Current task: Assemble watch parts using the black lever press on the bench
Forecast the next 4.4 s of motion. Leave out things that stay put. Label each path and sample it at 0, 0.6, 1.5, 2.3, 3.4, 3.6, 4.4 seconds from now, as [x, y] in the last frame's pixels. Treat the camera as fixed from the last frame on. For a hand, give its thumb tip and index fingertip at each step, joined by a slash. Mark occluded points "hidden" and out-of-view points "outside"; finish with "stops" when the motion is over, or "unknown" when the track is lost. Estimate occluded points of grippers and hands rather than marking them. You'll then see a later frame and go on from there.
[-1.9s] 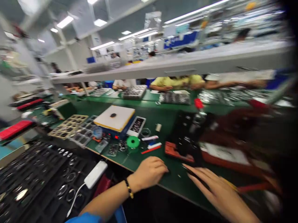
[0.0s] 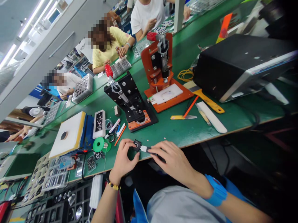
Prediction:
round black watch case: [137, 146] [136, 147] [135, 147] [135, 151] [136, 152] [137, 151] [147, 146]
black strap piece with silver tip: hidden hidden hidden hidden hidden [128, 149] [136, 149]
left hand: [172, 154]/[172, 149] [172, 152]/[172, 146] [172, 150]/[171, 145] [174, 149]/[172, 150] [176, 148]/[172, 139] [168, 142]/[167, 134] [166, 149]/[166, 145]
right hand: [190, 154]/[186, 153] [188, 152]/[184, 152] [184, 148]/[181, 142] [169, 140]/[163, 140] [175, 145]/[163, 139] [176, 146]/[169, 131] [183, 146]/[181, 140]

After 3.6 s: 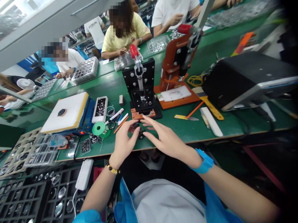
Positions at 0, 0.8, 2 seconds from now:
round black watch case: [141, 133] [148, 131] [148, 113]
black strap piece with silver tip: hidden [154, 132] [154, 114]
black strap piece with silver tip: [133, 129] [137, 132] [135, 112]
left hand: [174, 129]/[175, 122] [167, 137]/[167, 134] [167, 116]/[167, 113]
right hand: [182, 134]/[178, 119] [184, 137]/[184, 131] [185, 116]/[184, 114]

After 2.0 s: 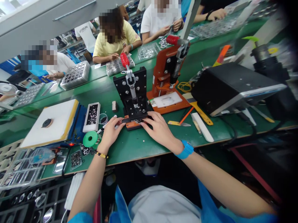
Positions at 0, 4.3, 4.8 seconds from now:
black strap piece with silver tip: [126, 121] [143, 132] [143, 136]

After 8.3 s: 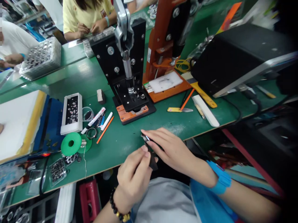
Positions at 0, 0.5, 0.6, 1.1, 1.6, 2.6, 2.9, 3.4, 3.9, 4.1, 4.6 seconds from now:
round black watch case: [146, 138] [152, 140] [153, 141] [144, 141] [140, 145] [140, 149] [138, 149] [136, 149] [133, 148] stops
black strap piece with silver tip: [154, 144] hidden hidden hidden [150, 145] [150, 150] [150, 150] [149, 150] stops
black strap piece with silver tip: [152, 159] [146, 154] [145, 153] [139, 149] [119, 146] [130, 162] [131, 162] [131, 162] [118, 157] [117, 157] [117, 163]
left hand: [179, 163]/[186, 156] [201, 167]/[205, 158] [201, 166]/[205, 157] [174, 156]/[167, 149] [154, 151]/[148, 147] [167, 164]/[160, 159] [168, 164]/[162, 160] [170, 165]/[164, 162] [154, 152]/[148, 151] [154, 152]/[151, 153] [166, 162]/[155, 160]
right hand: [185, 143]/[177, 134] [194, 142]/[181, 131] [195, 143]/[182, 132] [183, 146]/[177, 131] [177, 148]/[177, 143] [177, 149]/[177, 148] [177, 149]/[177, 148] [178, 150]/[177, 150] [178, 148]/[177, 148] stops

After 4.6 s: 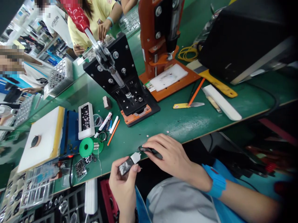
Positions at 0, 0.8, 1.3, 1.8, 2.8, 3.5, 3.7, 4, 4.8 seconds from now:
round black watch case: [143, 149] [142, 150] [142, 150] [143, 149] [142, 151] [143, 147] [143, 148] [140, 140] [141, 121]
black strap piece with silver tip: [154, 152] [153, 153] [153, 154] [150, 152] [153, 156] [151, 148] [152, 150] [148, 140] [147, 119]
black strap piece with silver tip: [129, 164] [132, 168] [132, 168] [133, 165] [129, 160] [130, 160] [130, 161] [128, 150] [126, 125]
left hand: [171, 163]/[163, 161] [177, 163]/[168, 164] [177, 164]/[169, 166] [178, 163]/[169, 163] [176, 155]/[167, 155] [170, 158]/[169, 151] [170, 159]/[170, 152] [167, 148]/[166, 140] [161, 119]/[163, 117]
right hand: [182, 150]/[180, 149] [184, 150]/[181, 150] [185, 152]/[180, 151] [186, 152]/[180, 152] [186, 154]/[181, 151] [188, 150]/[184, 141] [189, 150]/[184, 143] [187, 141]/[181, 133] [180, 118]/[177, 111]

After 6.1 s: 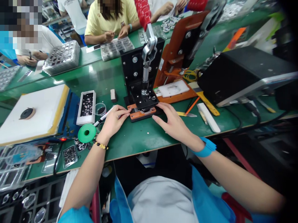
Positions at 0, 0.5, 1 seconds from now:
right hand: [191, 118]/[191, 105] [186, 119]/[185, 111] [187, 120]/[185, 111]

